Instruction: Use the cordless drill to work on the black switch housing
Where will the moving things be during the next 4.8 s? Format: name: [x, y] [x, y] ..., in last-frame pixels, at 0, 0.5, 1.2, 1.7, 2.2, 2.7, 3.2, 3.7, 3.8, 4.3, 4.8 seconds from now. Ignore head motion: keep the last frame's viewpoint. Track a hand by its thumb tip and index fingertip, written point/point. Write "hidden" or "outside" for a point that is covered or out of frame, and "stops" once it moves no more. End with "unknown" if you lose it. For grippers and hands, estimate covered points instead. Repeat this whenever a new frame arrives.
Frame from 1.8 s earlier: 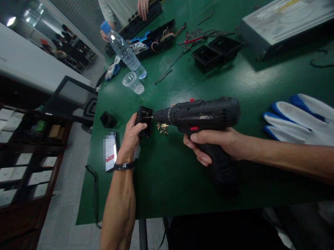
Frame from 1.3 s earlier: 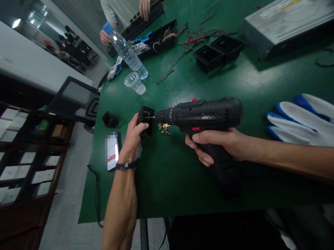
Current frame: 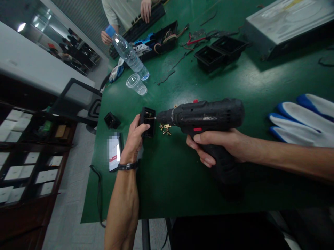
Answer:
right hand: [195, 141]/[195, 149] [195, 140]/[195, 148] [196, 140]/[190, 149] [195, 140]/[185, 149] [195, 140]/[192, 148] [195, 141]/[194, 149] [195, 141]/[195, 149] [195, 142]/[196, 149] [196, 142]/[195, 149] [196, 141]/[191, 149] [195, 141]/[186, 146]

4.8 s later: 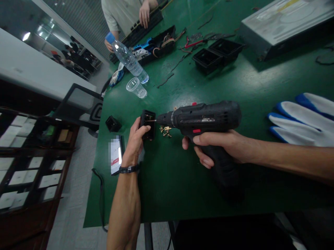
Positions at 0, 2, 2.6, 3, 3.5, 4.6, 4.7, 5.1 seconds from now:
left hand: [149, 127]/[150, 120] [139, 119]/[147, 120] [139, 118]/[147, 119] [147, 123]/[149, 119] [151, 129]/[149, 119] stops
right hand: [194, 142]/[185, 148] [194, 142]/[193, 150] [194, 143]/[193, 150] [194, 145]/[193, 152] [196, 145]/[195, 151] [194, 145]/[193, 151] [194, 144]/[193, 151] [196, 143]/[186, 150]

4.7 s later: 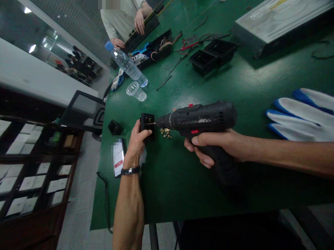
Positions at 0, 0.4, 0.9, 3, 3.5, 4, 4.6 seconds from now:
black cordless drill: [205, 124] [205, 124] [205, 124] hidden [176, 143] [176, 158] hidden
black switch housing: [148, 126] [148, 126] [148, 125] [143, 124] [140, 122] [138, 125] [136, 124]
left hand: [151, 131]/[150, 121] [150, 131]/[150, 123] [150, 131]/[150, 121] [151, 127]/[142, 119] [149, 124]/[141, 118] [149, 128]/[141, 121] [147, 125]/[139, 120]

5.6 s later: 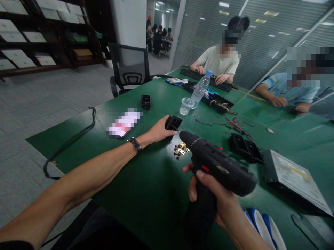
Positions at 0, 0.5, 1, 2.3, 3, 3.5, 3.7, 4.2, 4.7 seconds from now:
right hand: [198, 171]/[189, 172] [202, 169]/[194, 173] [197, 171]/[191, 177] [201, 169]/[197, 176] [194, 177]/[192, 177] [194, 183]/[195, 171] [195, 182]/[195, 169] [193, 183]/[196, 174] [191, 180]/[192, 172]

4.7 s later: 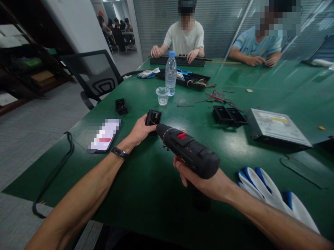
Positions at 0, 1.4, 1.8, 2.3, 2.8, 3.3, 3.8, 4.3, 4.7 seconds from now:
black cordless drill: [189, 152] [209, 146] [219, 141] [220, 141] [220, 140] [225, 134] [224, 136] [229, 136] [232, 136]
black switch housing: [153, 119] [155, 119] [155, 119] [146, 118] [155, 123] [158, 126] [161, 130] [157, 128] [162, 125]
left hand: [160, 126]/[157, 119] [155, 128]/[158, 118] [156, 128]/[156, 116] [153, 121]/[149, 114] [161, 131]/[158, 121] [162, 132]/[161, 123] [159, 133]/[162, 128] [156, 129]/[161, 127] [159, 123]/[165, 122]
right hand: [176, 167]/[176, 160] [193, 155]/[190, 158] [203, 148]/[199, 153] [205, 148]/[203, 152] [206, 148]/[203, 154] [209, 140]/[207, 145] [208, 139]/[208, 142] [211, 141]/[211, 144] [214, 141]/[215, 142]

